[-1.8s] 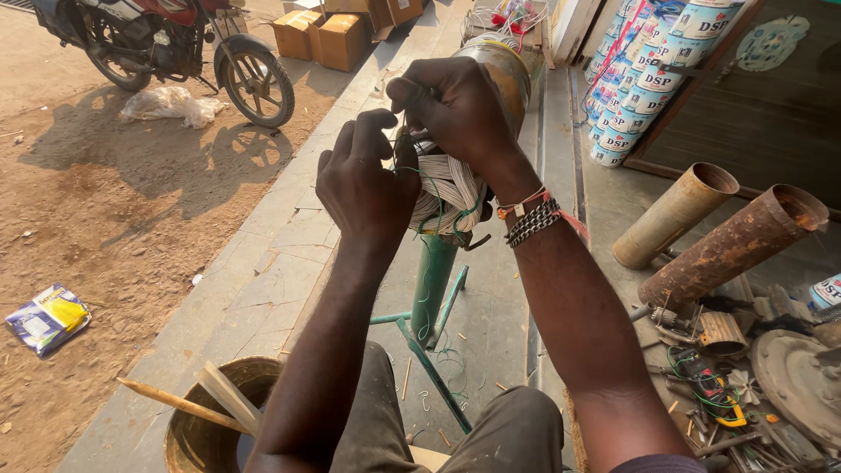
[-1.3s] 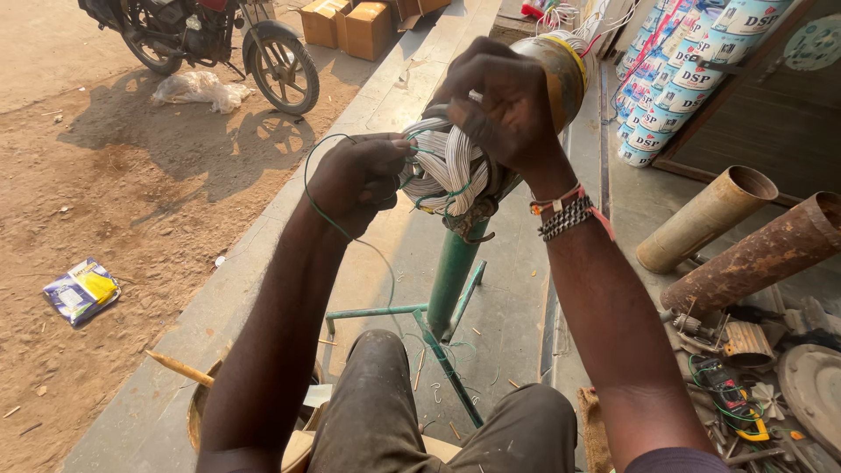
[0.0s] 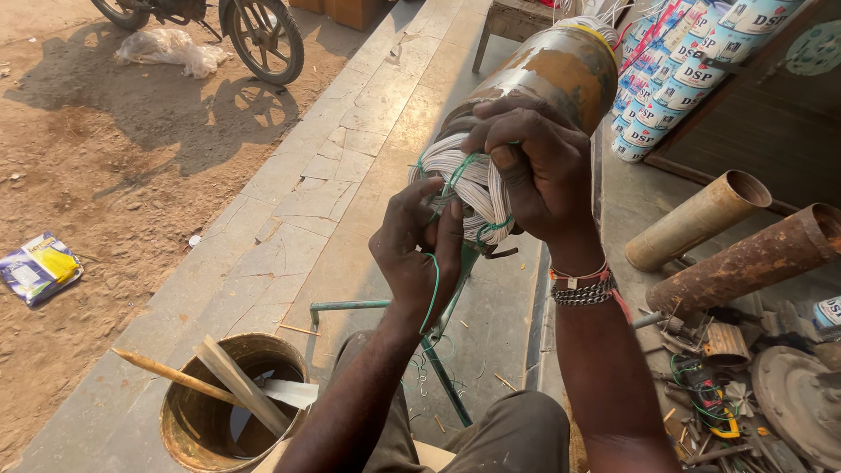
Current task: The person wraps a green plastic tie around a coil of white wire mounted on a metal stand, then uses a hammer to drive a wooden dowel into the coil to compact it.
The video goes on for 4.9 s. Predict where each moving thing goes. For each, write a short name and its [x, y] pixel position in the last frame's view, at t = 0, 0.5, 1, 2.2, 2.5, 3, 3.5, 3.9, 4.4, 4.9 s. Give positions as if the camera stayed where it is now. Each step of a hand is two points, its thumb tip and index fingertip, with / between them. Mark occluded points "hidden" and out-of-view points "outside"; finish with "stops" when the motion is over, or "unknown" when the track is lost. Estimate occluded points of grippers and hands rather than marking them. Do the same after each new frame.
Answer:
green plastic tie: [444, 197] [450, 211] [446, 239] [477, 223] [475, 219] [487, 225] [437, 238] [284, 228] [450, 206] [398, 276]
metal motor stator with white wire coil: [528, 112] [528, 112] [528, 112] [528, 112] [528, 112] [528, 112] [528, 112] [528, 112] [516, 126] [544, 130]
left hand: [461, 202]/[440, 182] [462, 210]/[451, 198] [438, 269]/[427, 299] [487, 276]/[459, 304] [478, 269]/[453, 297] [488, 265]/[466, 295] [417, 276]/[407, 265] [280, 249]/[252, 138] [449, 216]/[416, 180] [430, 178]/[438, 163]
right hand: [489, 136]/[493, 145] [480, 135]/[484, 146] [503, 138]/[503, 153] [524, 134]/[519, 148] [513, 137]/[507, 153] [489, 182]/[506, 183] [485, 139]/[497, 157] [482, 132]/[491, 148] [475, 130]/[486, 147] [426, 161]/[433, 161]

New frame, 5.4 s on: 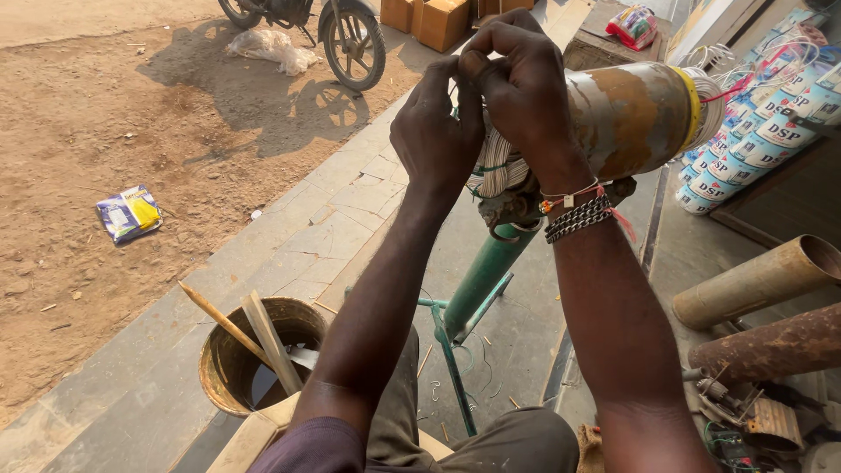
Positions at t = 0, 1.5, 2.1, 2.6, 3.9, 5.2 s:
green plastic tie: [463, 112] [514, 229] [543, 210] [530, 205] [489, 231] [543, 263]
left hand: [468, 76]/[458, 70] [500, 241]/[481, 256] [529, 250]/[516, 260] [490, 214]/[502, 247] [476, 236]/[474, 260] [605, 240]/[606, 205]
right hand: [464, 61]/[468, 60] [559, 119]/[569, 128] [568, 161]/[591, 171] [585, 191]/[575, 126] [504, 174]/[515, 183] unknown

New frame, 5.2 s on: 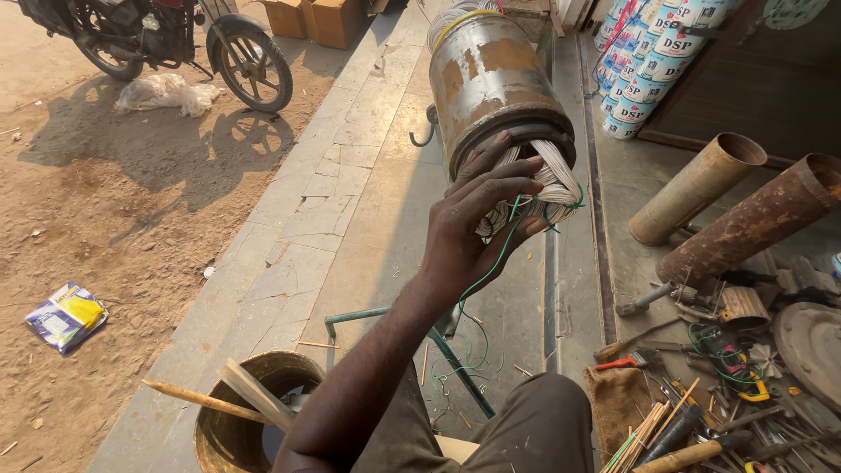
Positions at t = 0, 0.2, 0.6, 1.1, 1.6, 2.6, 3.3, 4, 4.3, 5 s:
green plastic tie: [493, 265] [467, 274] [438, 272] [454, 287] [461, 294] [460, 359] [508, 353] [780, 458] stops
metal motor stator with white wire coil: [499, 105] [516, 103] [544, 133] [544, 133] [544, 133] [544, 133] [544, 133] [544, 133] [544, 133] [527, 122]
green-handled scissors: hidden hidden [573, 422] [558, 256] [555, 224] outside stops
left hand: [546, 224]/[536, 190] [543, 216]/[534, 190] [537, 207]/[528, 198] [545, 243]/[529, 241] [543, 255]/[527, 256] [572, 319]/[585, 292] [579, 362]/[588, 340] [565, 294]/[573, 286] [578, 204]/[596, 159] [531, 183]/[552, 157]

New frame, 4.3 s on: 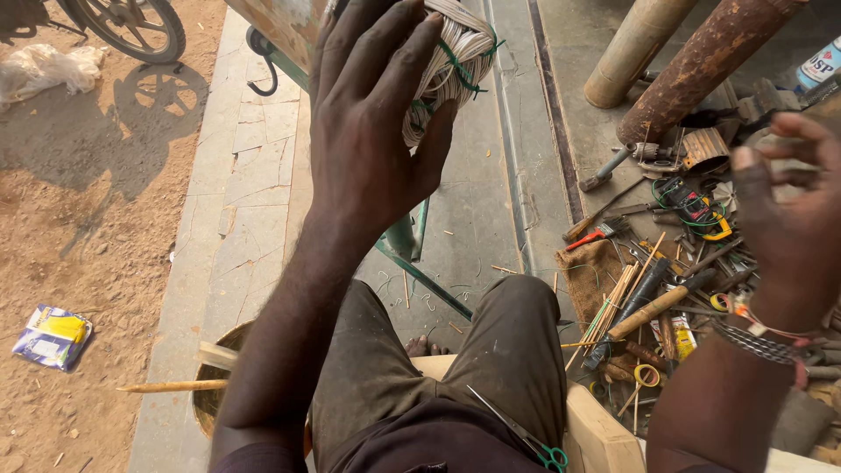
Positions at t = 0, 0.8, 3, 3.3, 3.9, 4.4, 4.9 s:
metal motor stator with white wire coil: [355, 33] [323, 8] hidden hidden hidden hidden outside
wooden dowel with black tip: [660, 304] [660, 304] [660, 304] [660, 304] [681, 302] [772, 283] outside
black tape-wrapped hammer bar: [635, 300] [635, 300] [635, 300] [635, 300] [635, 300] [730, 310] [840, 315]
left hand: [438, 100]/[431, 37] [374, 91]/[380, 50] unknown

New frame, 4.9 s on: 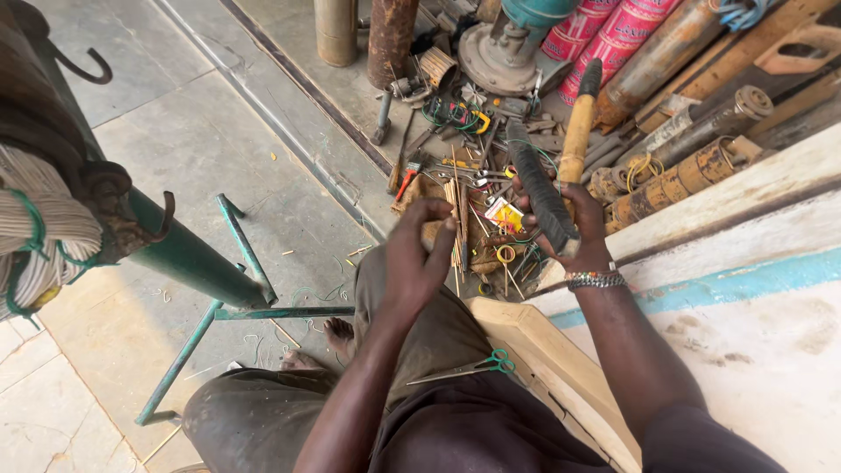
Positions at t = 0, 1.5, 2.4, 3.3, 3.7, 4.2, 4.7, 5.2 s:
wooden dowel with black tip: [577, 134] outside hidden hidden hidden hidden hidden hidden
black tape-wrapped hammer bar: [541, 191] [165, 119] outside outside outside outside outside outside
left hand: [449, 227]/[448, 221] outside unknown
right hand: [562, 185]/[530, 169] [230, 253]/[204, 189] outside outside outside outside [57, 276]/outside [66, 221]/outside

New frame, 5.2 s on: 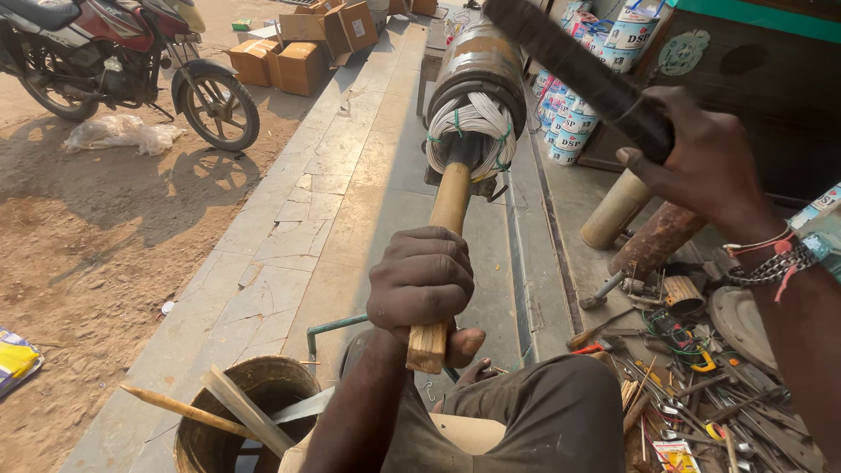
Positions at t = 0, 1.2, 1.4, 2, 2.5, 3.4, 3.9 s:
wooden dowel with black tip: [447, 221] [502, 236] [495, 231] [520, 233] [525, 234] [538, 233] [544, 241]
black tape-wrapped hammer bar: [598, 85] [631, 312] [496, 240] [606, 311] [587, 284] [558, 201] [599, 241]
left hand: [489, 326]/[463, 305] [536, 379]/[543, 354] [522, 389]/[539, 364] [591, 375]/[551, 339] [564, 376]/[540, 345] [626, 339]/[587, 334] [652, 353]/[591, 341]
right hand: [635, 161]/[650, 117] [625, 288]/[621, 291] [569, 315]/[568, 312] [600, 327]/[588, 313] [577, 290]/[571, 273] [566, 241]/[580, 215] [596, 277]/[611, 255]

